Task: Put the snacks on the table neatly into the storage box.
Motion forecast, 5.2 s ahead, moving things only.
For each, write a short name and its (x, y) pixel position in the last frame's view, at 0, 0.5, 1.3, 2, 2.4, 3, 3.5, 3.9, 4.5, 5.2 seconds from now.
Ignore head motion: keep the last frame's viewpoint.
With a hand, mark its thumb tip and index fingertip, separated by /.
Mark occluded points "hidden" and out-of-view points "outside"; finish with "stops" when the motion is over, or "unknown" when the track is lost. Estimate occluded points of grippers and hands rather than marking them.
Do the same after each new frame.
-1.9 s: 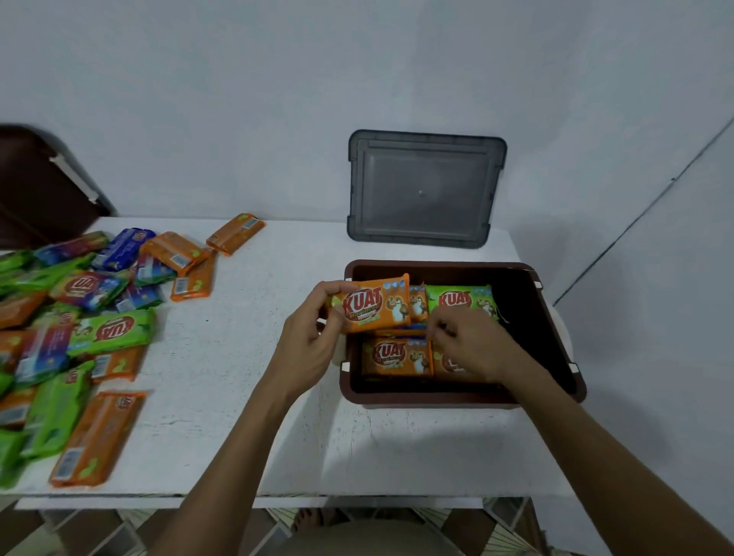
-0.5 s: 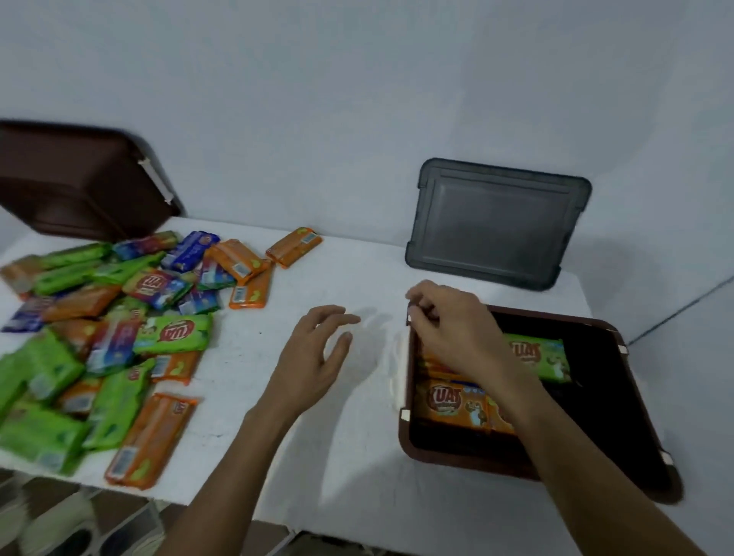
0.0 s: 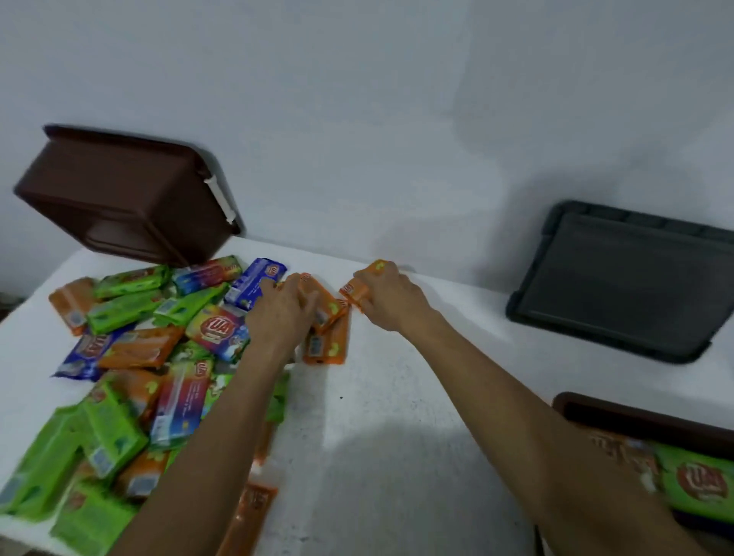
orange snack pack: (362, 284) (380, 282) (531, 364) (714, 554) outside (614, 544) stops
orange snack pack: (319, 302) (321, 304) (426, 361) (580, 481) (563, 467) (655, 497) outside (686, 548) (704, 549) (704, 549)
orange snack pack: (328, 338) (328, 338) (328, 338) (328, 338) (328, 338) (328, 338) (328, 338) (328, 338) (328, 338) (349, 342)
left hand: (316, 288)/(294, 274) (338, 294)/(306, 276) (411, 386)/(416, 333) (563, 498)/(571, 448) (557, 492)/(545, 437) (665, 542)/(666, 473) (629, 526)/(635, 488) (627, 537)/(637, 503) (251, 436)/(261, 399) (299, 402)/(295, 342)
right hand: (363, 298)/(358, 274) (364, 318)/(362, 294) (551, 376)/(540, 357) outside outside outside outside outside/(733, 545) (354, 377)/(343, 342) (375, 347)/(358, 322)

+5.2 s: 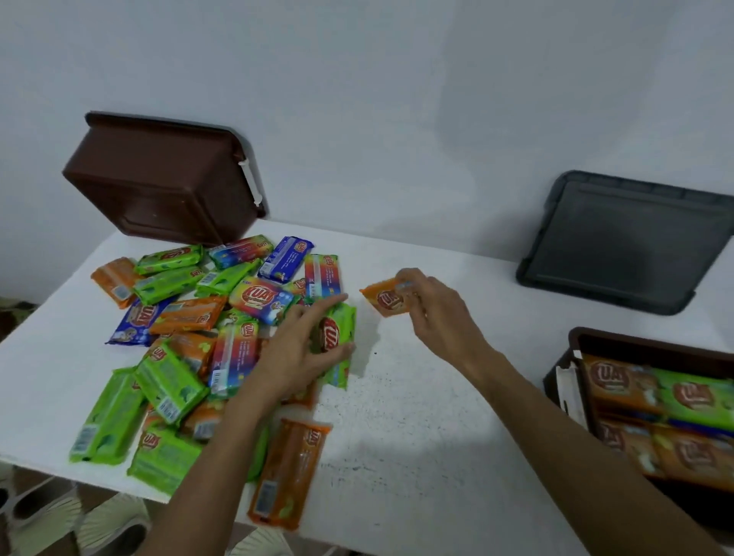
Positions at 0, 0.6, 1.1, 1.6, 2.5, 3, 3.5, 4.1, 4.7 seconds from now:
orange snack pack: (388, 297) (709, 407) (634, 442) (635, 451) stops
green snack pack: (336, 342) (545, 353) (593, 373) (705, 416) (696, 454) stops
orange snack pack: (289, 471) (289, 471) (289, 471) (289, 471) (289, 471) (289, 471) (290, 467) (437, 441) (690, 446)
green snack pack: (167, 461) (167, 461) (167, 461) (167, 461) (167, 461) (167, 461) (201, 439) (308, 410) (519, 392)
left hand: (353, 343)/(347, 292) (549, 356)/(540, 323) (604, 379)/(590, 346) (719, 433)/(718, 397) (586, 448)/(589, 429) (244, 470)/(242, 444) (222, 483)/(195, 435) (340, 461)/(286, 379) (543, 397)/(542, 355)
right hand: (414, 298)/(398, 276) outside (665, 452)/(636, 423) outside (686, 449)/(685, 414) (330, 498)/(328, 453) (261, 529)/(252, 485) (455, 457)/(445, 438) outside/(725, 442)

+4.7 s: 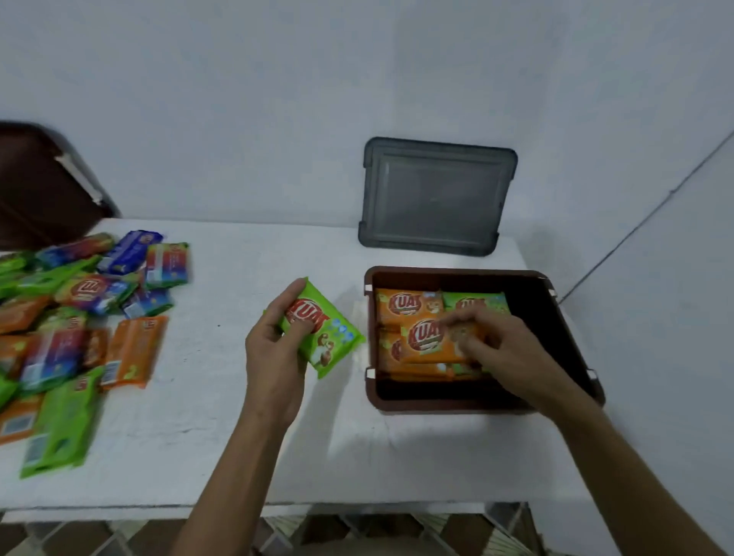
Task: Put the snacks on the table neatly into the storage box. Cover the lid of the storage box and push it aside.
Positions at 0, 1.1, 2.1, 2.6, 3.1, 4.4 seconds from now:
orange snack pack: (434, 339) (416, 345) (416, 345) (416, 345) (416, 345) hidden
green snack pack: (320, 328) (499, 321) (476, 312) (476, 312) (476, 312) hidden
gray box lid: (436, 196) (436, 196) (436, 196) (434, 197) (472, 253) (478, 339)
brown storage box: (477, 339) (477, 339) (477, 339) (477, 339) (477, 339) (445, 375)
left hand: (310, 320)/(306, 285) (400, 311)/(404, 288) (374, 219)/(373, 207) (359, 174)/(372, 195) (383, 220)/(387, 234) (382, 317)/(361, 296)
right hand: (456, 339)/(441, 327) (533, 313)/(518, 306) (518, 210)/(514, 216) (517, 189)/(498, 209) (559, 237)/(551, 248) (570, 330)/(571, 309)

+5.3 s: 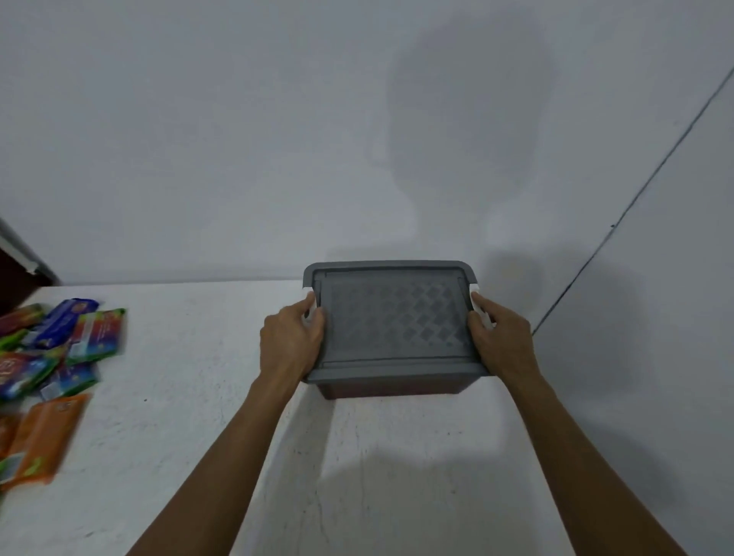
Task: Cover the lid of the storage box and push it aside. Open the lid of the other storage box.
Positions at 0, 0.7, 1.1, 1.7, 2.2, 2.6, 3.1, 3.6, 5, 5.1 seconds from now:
gray box lid: (393, 318) (391, 266) (396, 263) stops
brown storage box: (395, 360) (397, 315) (411, 308) (446, 290) stops
brown storage box: (18, 275) (18, 275) (18, 275) (18, 275) (18, 273) (12, 272) (7, 243) (155, 300) (189, 488) (189, 488)
gray box lid: hidden hidden hidden hidden hidden hidden hidden (23, 249) (158, 472) (157, 473)
left hand: (317, 303)/(307, 288) (325, 249)/(320, 243) (284, 277)/(277, 279) outside outside outside outside outside outside outside
right hand: (476, 310)/(477, 292) (461, 258)/(462, 241) (408, 270)/(420, 279) (82, 253)/(116, 242) outside outside outside (162, 230)/(158, 249) (287, 447)/(295, 420) (273, 446)/(284, 439)

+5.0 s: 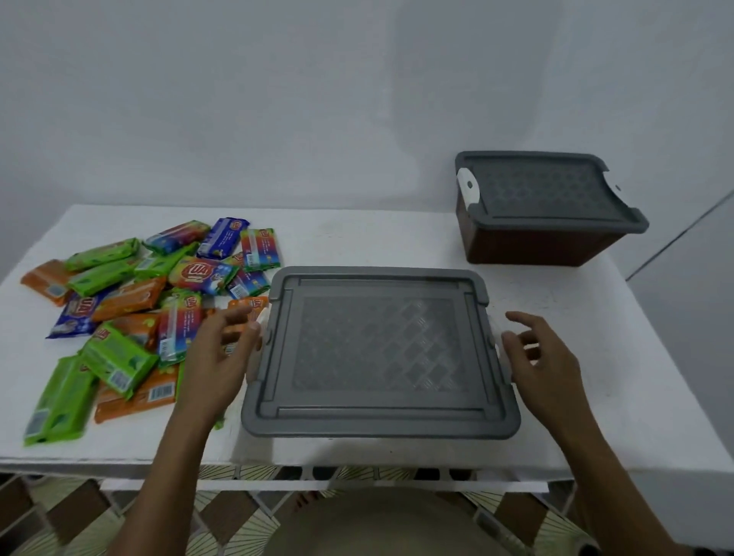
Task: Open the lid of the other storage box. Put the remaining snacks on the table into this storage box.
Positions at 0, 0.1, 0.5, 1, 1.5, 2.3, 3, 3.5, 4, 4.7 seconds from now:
rainbow snack pack: (203, 274) (203, 274) (203, 274) (203, 274) (203, 274) (203, 274) (203, 274) (207, 276) (197, 265) (280, 274)
rainbow snack pack: (260, 249) (260, 249) (260, 249) (260, 249) (260, 249) (260, 249) (260, 249) (256, 246) (255, 233) (349, 301)
gray box lid: (380, 350) (379, 350) (384, 342) (416, 245) (483, 194) (492, 239) stops
left hand: (253, 320)/(253, 304) (264, 320)/(261, 311) (272, 316)/(264, 307) (223, 183)/(263, 196) (390, 173)/(386, 157) (348, 249)/(344, 236) (269, 290)/(267, 269) (169, 284)/(199, 254) (195, 280)/(204, 247) (264, 297)/(261, 257)
right hand: (507, 332)/(505, 313) (501, 329)/(501, 327) (494, 334)/(494, 332) (588, 224)/(557, 219) (576, 222)/(581, 188) (489, 274)/(495, 249) (408, 283)/(416, 258) (253, 265)/(237, 244) (261, 242)/(249, 230) (373, 299)/(356, 287)

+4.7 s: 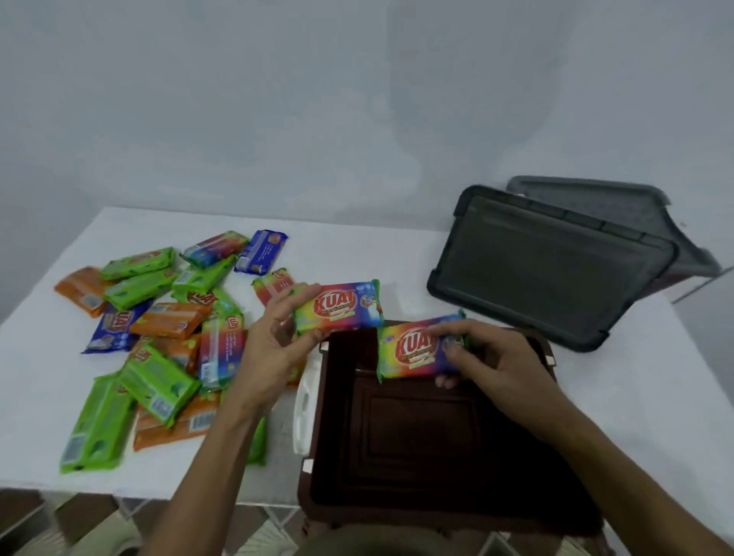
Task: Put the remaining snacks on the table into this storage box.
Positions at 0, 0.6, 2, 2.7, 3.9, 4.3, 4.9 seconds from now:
rainbow snack pack: (338, 307) (342, 311) (417, 392) (417, 392) hidden hidden hidden
rainbow snack pack: (420, 347) (379, 389) (365, 406) (365, 406) (365, 406) hidden hidden
rainbow snack pack: (221, 350) (221, 350) (221, 350) (220, 349) (382, 381) (379, 386) (382, 388)
green snack pack: (158, 382) (158, 382) (158, 382) (161, 383) (327, 324) (333, 327) (463, 389)
left hand: (324, 333)/(321, 289) (323, 338)/(325, 293) (325, 356)/(336, 337) (164, 346)/(134, 350) (311, 346)/(302, 317) (318, 346)/(309, 315) (363, 374)/(368, 350)
right hand: (448, 348)/(430, 334) (397, 399)/(385, 375) (398, 360)/(405, 343) (220, 387)/(194, 362) (403, 390)/(389, 368) (399, 371)/(401, 350) (482, 392)/(472, 378)

